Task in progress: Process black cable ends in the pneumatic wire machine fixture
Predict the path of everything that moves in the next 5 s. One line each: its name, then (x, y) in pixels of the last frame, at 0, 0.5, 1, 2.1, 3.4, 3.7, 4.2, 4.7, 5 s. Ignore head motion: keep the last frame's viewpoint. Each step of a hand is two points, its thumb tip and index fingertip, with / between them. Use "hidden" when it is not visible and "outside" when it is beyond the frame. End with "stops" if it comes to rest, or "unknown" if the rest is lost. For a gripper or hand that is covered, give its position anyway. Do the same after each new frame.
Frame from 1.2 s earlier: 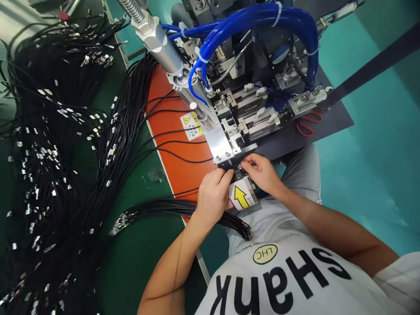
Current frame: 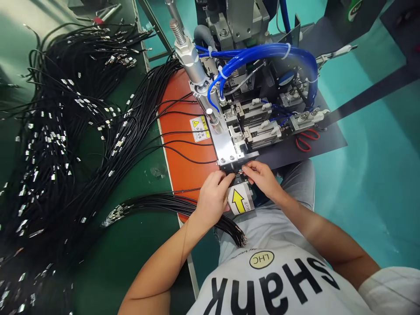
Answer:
black cable: (186, 191) (186, 190) (183, 192) (180, 147) stops
black cable: hidden hidden hidden hidden hidden (75, 225) (166, 202) (171, 206) (188, 203)
left hand: (226, 184)/(235, 176) (224, 187)/(235, 176) (218, 193)/(226, 182) (211, 186)/(211, 170) (96, 223)/(91, 215) (96, 212)/(95, 203) (203, 206)/(208, 189) (211, 215)/(207, 213) (225, 208)/(229, 202)
right hand: (242, 167)/(244, 172) (242, 169)/(244, 175) (251, 174)/(247, 177) (254, 187)/(253, 188) (217, 204)/(213, 201) (214, 207)/(208, 210) (219, 209)/(217, 207) (231, 208)/(230, 204) (235, 204)/(236, 190)

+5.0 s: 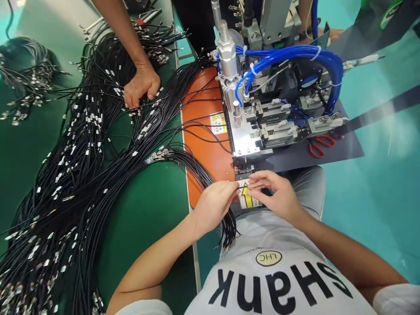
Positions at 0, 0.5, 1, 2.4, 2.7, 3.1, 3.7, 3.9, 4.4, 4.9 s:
black cable: (205, 186) (206, 169) (204, 163) stops
left hand: (238, 195)/(242, 190) (249, 182)/(251, 178) (246, 181)/(247, 173) (247, 179)/(245, 173) (247, 179)/(248, 179) (247, 177)/(245, 178) (247, 176)/(244, 178) stops
right hand: (247, 192)/(249, 180) (261, 175)/(258, 176) (251, 180)/(252, 180) (250, 179)/(252, 180) (251, 181)/(251, 182) (250, 181)/(251, 184) (250, 183)/(250, 186) (250, 181)/(250, 181) stops

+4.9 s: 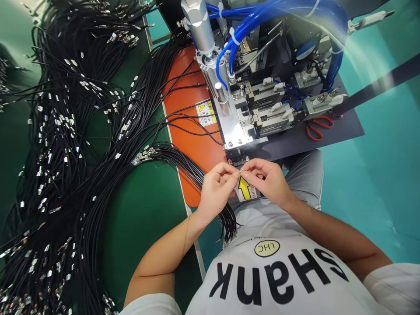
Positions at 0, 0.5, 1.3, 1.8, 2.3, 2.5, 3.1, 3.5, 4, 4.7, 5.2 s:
black cable: (190, 159) (191, 159) (191, 159) (191, 161) (191, 151) (192, 149) stops
left hand: (242, 172)/(237, 176) (243, 172)/(237, 176) (242, 173)/(237, 176) (245, 174)/(238, 178) (237, 170)/(242, 165) (232, 166)/(241, 160) (231, 165)/(241, 158) (233, 166)/(242, 158) stops
right hand: (242, 173)/(242, 174) (241, 174)/(243, 174) (247, 172)/(245, 172) (244, 172)/(243, 174) (252, 158)/(254, 161) (249, 154)/(251, 158) (248, 152)/(251, 157) (249, 153)/(251, 157) (249, 154)/(252, 157) (253, 158)/(252, 160) (247, 153)/(248, 155)

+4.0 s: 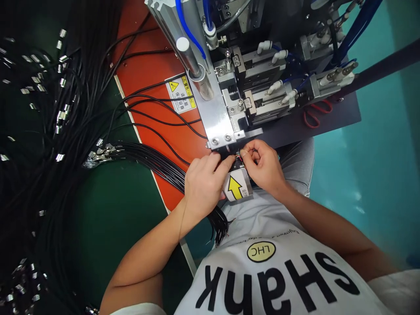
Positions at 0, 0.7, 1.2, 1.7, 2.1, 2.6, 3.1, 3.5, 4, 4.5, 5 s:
black cable: (165, 142) (166, 142) (165, 142) (164, 137) (166, 137) (168, 137) (169, 118) stops
black cable: hidden hidden hidden hidden hidden hidden hidden (148, 181) (131, 202) (157, 218) (150, 221)
left hand: (223, 169)/(232, 156) (225, 169)/(231, 159) (223, 169)/(232, 160) (223, 170)/(229, 160) (218, 171)/(226, 161) (200, 187)/(215, 164) (194, 177)/(201, 155) (183, 193)/(192, 195) (168, 205)/(182, 198) (208, 224)/(209, 221) (219, 206)/(223, 192)
right hand: (241, 152)/(244, 155) (246, 158)/(244, 160) (238, 152)/(239, 153) (241, 151)/(241, 155) (246, 151)/(243, 155) (241, 150)/(243, 159) (264, 158)/(258, 159) (270, 167)/(265, 168) (268, 175)/(263, 175) (254, 187)/(251, 185) (242, 197)/(238, 200)

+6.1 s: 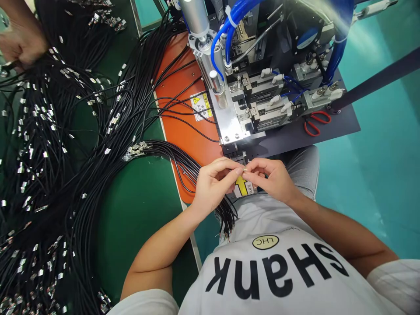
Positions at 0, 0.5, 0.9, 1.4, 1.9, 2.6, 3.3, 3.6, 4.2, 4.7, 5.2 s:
black cable: (182, 184) (183, 182) (184, 180) (185, 180) (183, 183) (180, 176) stops
left hand: (244, 171)/(244, 171) (242, 170)/(241, 171) (242, 171)/(238, 171) (241, 170)/(239, 171) (244, 172)/(240, 172) (227, 164)/(237, 156) (228, 162)/(238, 154) stops
right hand: (241, 178)/(246, 177) (240, 177)/(245, 178) (241, 176)/(244, 178) (243, 173)/(242, 172) (245, 171)/(241, 170) (247, 152)/(248, 154) stops

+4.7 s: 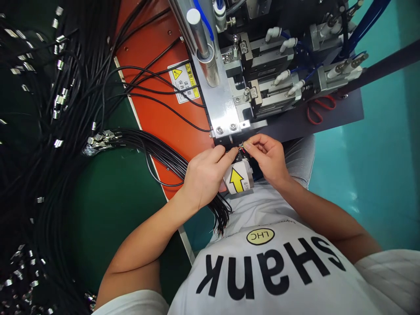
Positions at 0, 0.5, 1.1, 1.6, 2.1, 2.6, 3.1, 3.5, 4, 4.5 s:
black cable: (157, 180) (158, 180) (155, 178) (154, 179) (150, 180) (150, 182) (154, 184) (151, 179) (140, 167) (147, 133)
left hand: (221, 163)/(235, 149) (222, 163)/(236, 149) (221, 162)/(235, 149) (221, 162)/(235, 150) (216, 160)/(233, 152) (219, 161)/(230, 156) (218, 173)/(227, 154) (215, 180)/(217, 156) (200, 174)/(218, 158) (204, 170)/(215, 149)
right hand: (244, 145)/(246, 147) (244, 145)/(246, 147) (244, 144)/(246, 148) (249, 151)/(247, 154) (248, 144)/(248, 146) (246, 143)/(244, 145) (250, 148)/(244, 146) (250, 148)/(244, 147) (258, 148)/(252, 140) (261, 158)/(257, 149)

